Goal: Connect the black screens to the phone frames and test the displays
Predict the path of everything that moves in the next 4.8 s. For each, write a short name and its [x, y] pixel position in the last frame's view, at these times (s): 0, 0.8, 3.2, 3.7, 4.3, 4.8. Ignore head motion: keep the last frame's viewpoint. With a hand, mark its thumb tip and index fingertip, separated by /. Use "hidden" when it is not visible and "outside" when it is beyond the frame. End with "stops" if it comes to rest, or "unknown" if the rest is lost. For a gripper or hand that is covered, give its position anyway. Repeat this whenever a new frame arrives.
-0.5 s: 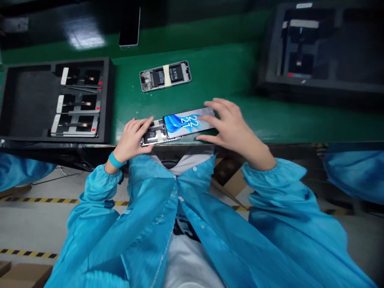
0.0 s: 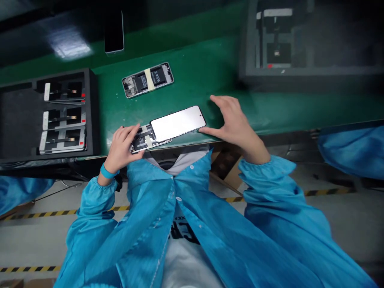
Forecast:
black phone screen: [178, 123] [178, 123] [73, 115] [60, 122] stops
black phone screen: hidden hidden hidden outside outside [161, 155]
left hand: [143, 150]/[141, 125] [144, 151]/[139, 124] [54, 120]/[48, 117] [106, 146]/[89, 127] [122, 141]/[119, 130] unknown

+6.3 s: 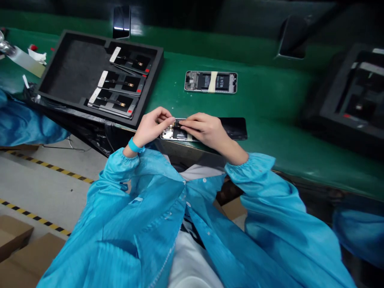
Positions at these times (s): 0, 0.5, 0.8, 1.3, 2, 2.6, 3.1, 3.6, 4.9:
open phone frame with taped battery: [184, 130] [183, 130] [183, 130] [186, 132] [187, 130] [191, 129] [192, 128] [184, 129] [189, 130]
black phone screen: [222, 129] [226, 129] [226, 128] [232, 130] [220, 128] stops
left hand: [176, 119]/[170, 121] [169, 134]/[174, 126] [169, 135]/[175, 129] [169, 136]/[173, 129] [178, 146]/[185, 114] [179, 141]/[189, 117] [181, 142]/[186, 117] [168, 141]/[173, 128] [180, 141]/[187, 118]
right hand: [183, 128]/[178, 125] [183, 130]/[180, 127] [184, 130]/[180, 128] [184, 130]/[180, 129] [212, 138]/[208, 109] [226, 146]/[228, 114] [220, 147]/[224, 118] [220, 144]/[219, 120] [219, 145]/[218, 120]

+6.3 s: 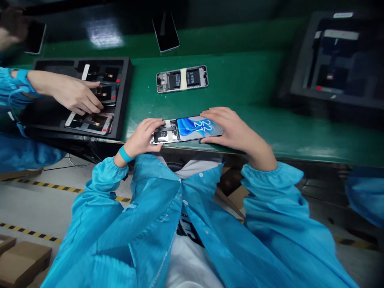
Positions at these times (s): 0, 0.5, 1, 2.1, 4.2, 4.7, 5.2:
black phone screen: [201, 127] [205, 126] [204, 126] [198, 126] [101, 73] stops
black phone screen: hidden hidden hidden hidden outside hidden [182, 154]
left hand: [162, 144]/[165, 124] [161, 144]/[165, 123] [161, 143]/[164, 123] [160, 136]/[158, 128] unknown
right hand: [200, 143]/[196, 116] [226, 141]/[229, 112] [219, 142]/[226, 104] [202, 141]/[197, 114] outside unknown

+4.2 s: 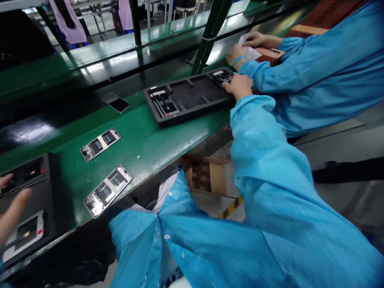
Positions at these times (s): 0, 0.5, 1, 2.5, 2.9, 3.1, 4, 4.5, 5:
open phone frame with taped battery: [109, 191] [109, 191] [109, 191] [111, 191] [114, 189] [115, 188] [110, 191] [119, 185] [119, 186]
black phone screen: [223, 78] [231, 56] [119, 202] [129, 169] [130, 168] [131, 168] stops
right hand: [221, 84]/[233, 87] [239, 56]/[236, 67] [125, 186]/[130, 185] [105, 195]/[105, 193] [105, 194]/[105, 192] [105, 194]/[105, 192] [106, 202]/[104, 197] [134, 168]/[123, 153] [136, 184]/[125, 170]

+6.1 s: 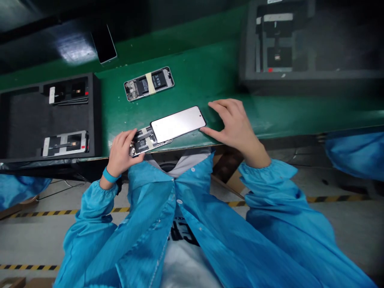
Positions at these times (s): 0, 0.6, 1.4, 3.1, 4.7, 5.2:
open phone frame with taped battery: [151, 139] [150, 139] [149, 141] [138, 148] stops
black phone screen: [178, 123] [179, 124] [175, 125] [61, 100] stops
black phone screen: hidden hidden hidden hidden [143, 173] [150, 158]
left hand: [143, 152]/[137, 129] [143, 152]/[137, 130] [137, 137]/[137, 140] [110, 129]/[110, 112] unknown
right hand: [200, 129]/[205, 103] [200, 129]/[205, 105] [177, 139]/[168, 115] unknown

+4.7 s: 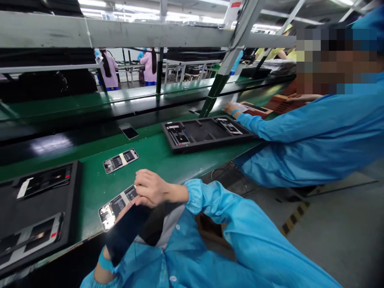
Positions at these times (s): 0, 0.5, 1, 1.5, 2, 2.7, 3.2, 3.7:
black phone screen: [127, 231] [132, 216] [135, 218] [152, 185] [146, 179] stops
right hand: [133, 208]/[141, 193] [135, 198]/[143, 194] [141, 191]/[147, 193] [145, 167]/[155, 173] [131, 184]/[130, 175] [119, 207]/[117, 206] stops

